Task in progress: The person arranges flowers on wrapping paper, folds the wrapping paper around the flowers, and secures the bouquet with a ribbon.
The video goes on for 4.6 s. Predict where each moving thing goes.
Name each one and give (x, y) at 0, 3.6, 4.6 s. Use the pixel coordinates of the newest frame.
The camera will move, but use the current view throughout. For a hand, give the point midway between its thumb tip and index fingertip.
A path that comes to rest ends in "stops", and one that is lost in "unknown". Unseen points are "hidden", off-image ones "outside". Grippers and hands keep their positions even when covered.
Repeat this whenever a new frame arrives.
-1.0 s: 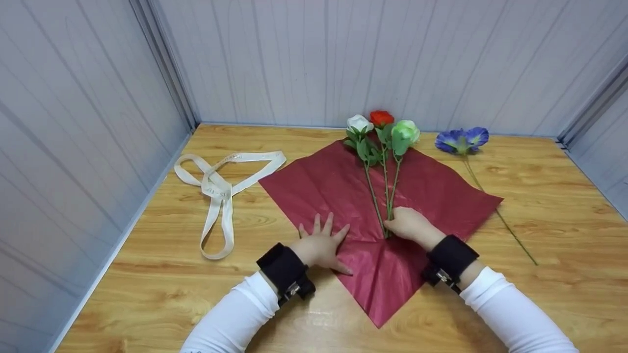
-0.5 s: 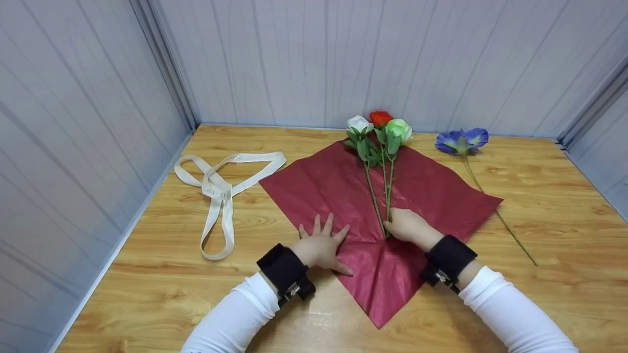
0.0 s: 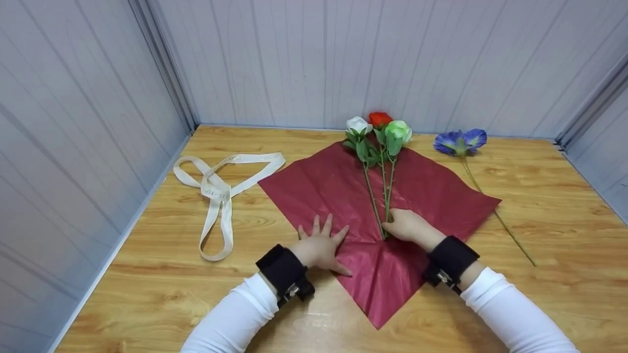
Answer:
blue flower with long stem: (461, 146) (492, 146) (463, 61)
right hand: (384, 224) (505, 235) (452, 186)

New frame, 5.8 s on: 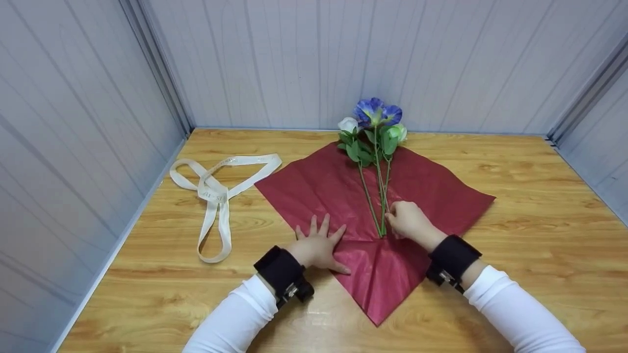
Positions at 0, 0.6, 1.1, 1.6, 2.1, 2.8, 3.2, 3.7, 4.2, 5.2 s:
right hand: (385, 216) (380, 216) (379, 216) (376, 217) (396, 212) (419, 250) (416, 258) (416, 255) (434, 247) (434, 245)

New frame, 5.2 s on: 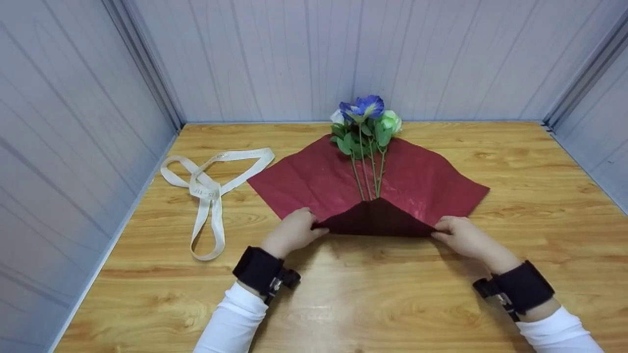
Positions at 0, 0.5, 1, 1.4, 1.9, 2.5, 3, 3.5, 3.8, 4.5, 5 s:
left hand: (318, 232) (307, 225) (301, 223) (300, 221) (342, 238) (338, 250) stops
right hand: (428, 235) (433, 231) (431, 232) (431, 232) (431, 231) (429, 229) (349, 246) (359, 245) (371, 246) (408, 247) (434, 247)

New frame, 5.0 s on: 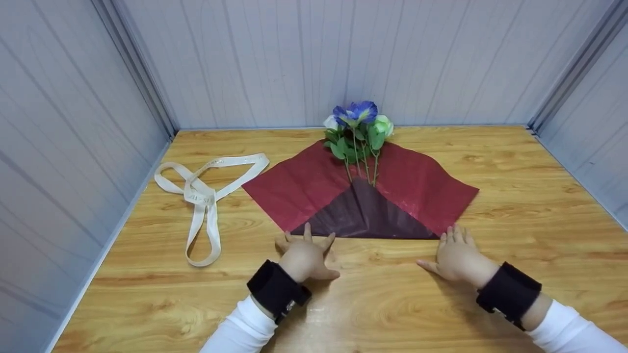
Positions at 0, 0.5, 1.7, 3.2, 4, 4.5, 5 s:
left hand: (334, 253) (329, 252) (315, 226) (266, 193) (282, 194) (299, 209) (295, 204)
right hand: (428, 248) (414, 235) (358, 224) stops

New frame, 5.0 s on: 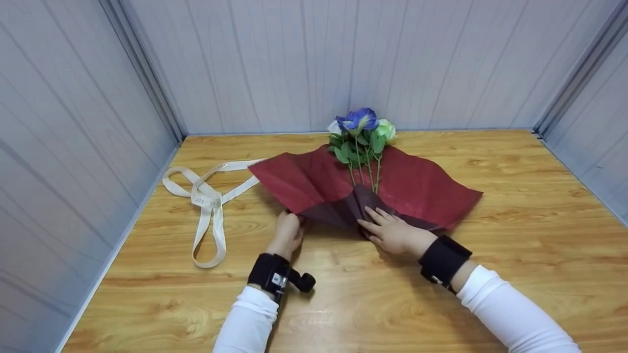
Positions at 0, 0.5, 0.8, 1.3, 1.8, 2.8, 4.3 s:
dark red wrapping paper: (365, 193) (364, 193) (366, 190) (374, 191) (381, 190) stops
left hand: (299, 207) (328, 206) (329, 205) (347, 198) (370, 214) (379, 241) (380, 245)

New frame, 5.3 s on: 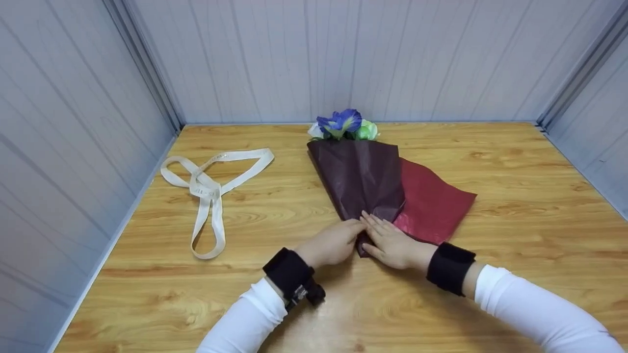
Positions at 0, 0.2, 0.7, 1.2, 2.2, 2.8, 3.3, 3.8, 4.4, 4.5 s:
dark red wrapping paper: (378, 192) (379, 192) (378, 192) (376, 197) (375, 210) (375, 214) (374, 216) (374, 213) (370, 201) (371, 201)
left hand: (362, 230) (368, 231) (362, 213) (358, 212) (348, 198) (317, 180) (309, 178) (334, 193) (354, 235) (355, 239)
right hand: (359, 230) (361, 234) (358, 240) (355, 250) (352, 273) (349, 281) unknown

